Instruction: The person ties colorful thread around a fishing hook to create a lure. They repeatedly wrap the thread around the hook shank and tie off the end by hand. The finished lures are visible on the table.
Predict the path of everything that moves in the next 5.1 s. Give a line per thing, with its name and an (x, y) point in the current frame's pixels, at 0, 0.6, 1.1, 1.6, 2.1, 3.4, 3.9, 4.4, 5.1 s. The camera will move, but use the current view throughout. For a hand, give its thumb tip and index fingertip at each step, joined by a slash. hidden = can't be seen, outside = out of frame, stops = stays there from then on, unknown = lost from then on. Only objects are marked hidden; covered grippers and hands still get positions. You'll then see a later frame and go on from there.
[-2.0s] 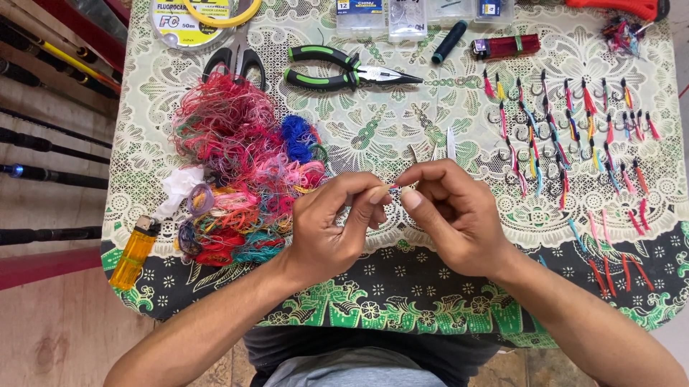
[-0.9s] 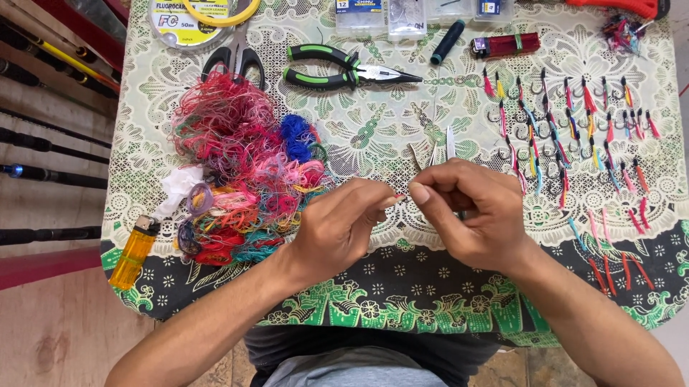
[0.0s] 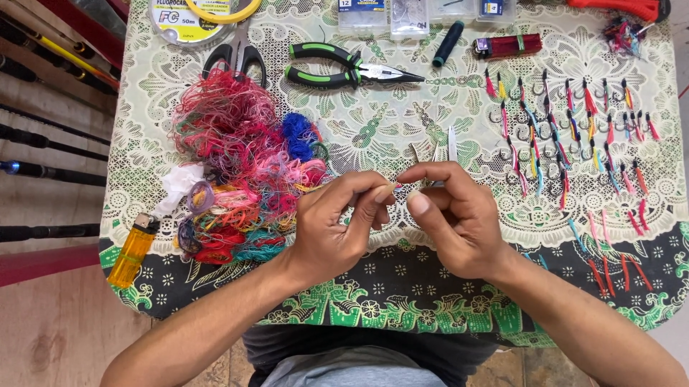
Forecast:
right hand: (418, 199)/(400, 179) (403, 189)/(399, 183) (403, 188)/(395, 180) (404, 187)/(392, 180) (402, 185)/(390, 183) (392, 201)/(385, 197) (397, 202)/(392, 201) (401, 197)/(396, 197) (406, 198)/(396, 201)

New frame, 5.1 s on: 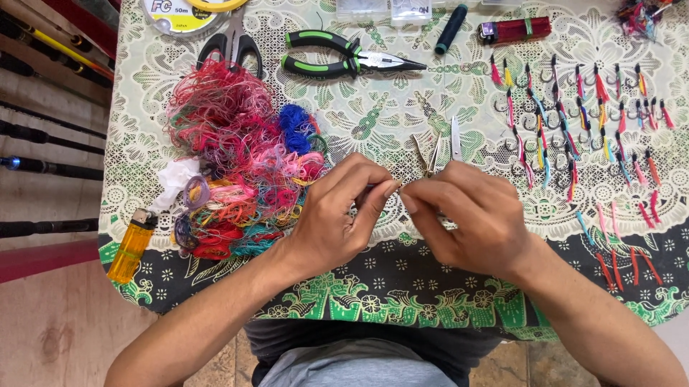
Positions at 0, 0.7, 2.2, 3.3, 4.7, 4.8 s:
left hand: (391, 181)/(394, 189) (391, 183)/(402, 195) (390, 186)/(390, 200) (383, 181)/(382, 193) (396, 199)/(391, 204) (396, 199)/(394, 203)
right hand: (409, 191)/(400, 194) (409, 178)/(396, 174) (406, 188)/(390, 184) (396, 201)/(387, 199) (421, 174)/(423, 176) (419, 175)/(421, 175)

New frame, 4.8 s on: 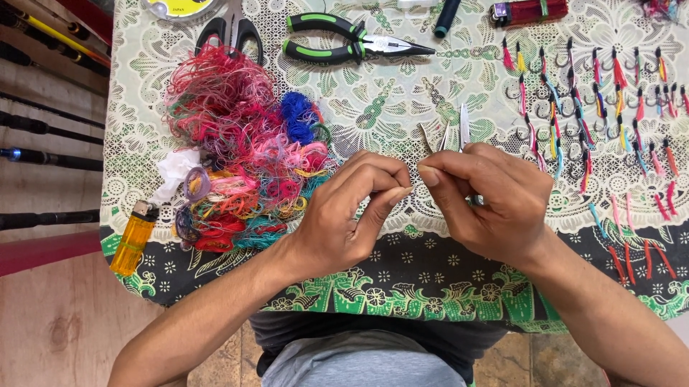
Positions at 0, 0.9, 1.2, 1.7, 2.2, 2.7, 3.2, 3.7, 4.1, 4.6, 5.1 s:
small fishing hook with colorful thread: (410, 187) (411, 191) (407, 186) (396, 178) (405, 184) (413, 200) (410, 188) (410, 186) (416, 199) (414, 197) (410, 190)
left hand: (399, 191)/(398, 195) (397, 194)/(398, 187) (394, 186)/(393, 182) (386, 178)/(387, 178) (400, 183)/(396, 180) (409, 199)/(407, 197) (396, 189)/(396, 184) (402, 184)/(399, 181) (410, 194)/(407, 193) (406, 196)/(405, 194) (398, 192)/(397, 190)
right hand: (424, 166)/(426, 166) (410, 180)/(407, 179) (404, 190)/(406, 184) (398, 201)/(396, 197) (424, 191)/(424, 189) (428, 172)/(427, 170) (406, 194)/(404, 193) (424, 193)/(424, 194) (430, 175)/(429, 174) (424, 174)/(425, 174) (413, 188)/(409, 184)

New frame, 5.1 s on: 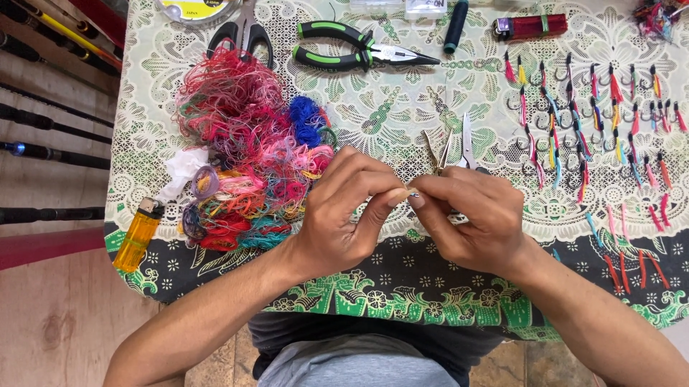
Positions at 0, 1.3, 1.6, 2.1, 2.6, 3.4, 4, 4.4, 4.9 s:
right hand: (415, 192)/(411, 187) (421, 186)/(419, 187) (403, 198)/(403, 198) (421, 198)/(422, 199) (434, 177)/(433, 179) (429, 184)/(430, 184) (428, 175)/(428, 177) (411, 193)/(409, 192) (418, 208)/(415, 208)

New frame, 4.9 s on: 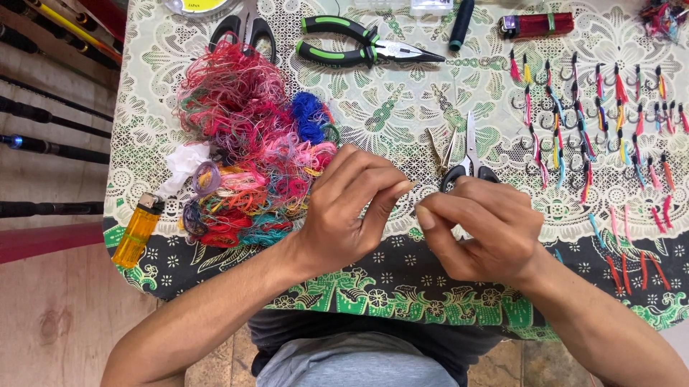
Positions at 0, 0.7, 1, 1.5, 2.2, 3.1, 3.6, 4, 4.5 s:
small fishing hook with colorful thread: (413, 186) (419, 201) (419, 192) (416, 188) (423, 202) (418, 194) (420, 206) (417, 192) (417, 195)
left hand: (406, 186)/(402, 183) (413, 195)/(413, 195) (408, 192)/(407, 188) (407, 187)/(406, 185) (417, 200)/(414, 196) (413, 189)/(408, 188) (414, 199)/(414, 195) (404, 192)/(404, 188) (412, 191)/(408, 187)
right hand: (423, 207)/(419, 207) (434, 180)/(431, 180) (414, 192)/(413, 188) (420, 203)/(419, 204) (437, 180)/(435, 184) (430, 199)/(429, 201) (435, 187)/(433, 185) (414, 195)/(414, 195) (422, 202)/(421, 204)

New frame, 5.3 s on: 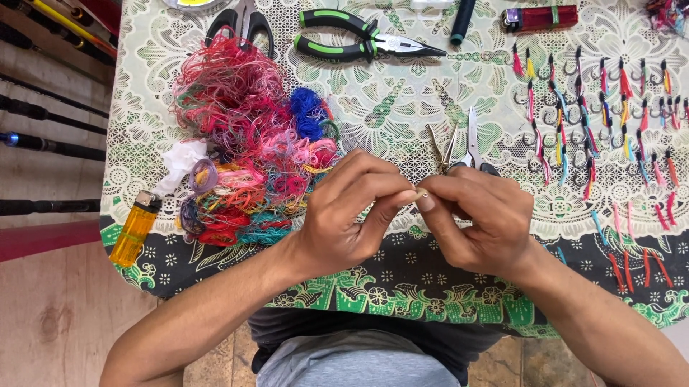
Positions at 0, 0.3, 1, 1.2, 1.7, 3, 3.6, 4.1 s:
small fishing hook with colorful thread: (421, 193) (416, 188) (423, 207) (423, 201) (413, 189) (416, 189) (416, 190) (422, 193)
left hand: (410, 194)/(409, 188) (404, 187)/(405, 182) (413, 200)/(416, 199) (409, 194)/(413, 195) (404, 186)/(404, 184) (398, 185)/(400, 185) (406, 188)/(406, 183) (411, 185)/(411, 185)
right hand: (423, 191)/(420, 190) (412, 198)/(414, 203) (437, 186)/(438, 186) (423, 193)/(420, 189) (412, 199)/(411, 199) (420, 195)/(426, 192) (419, 199)/(417, 192) (439, 190)/(429, 190)

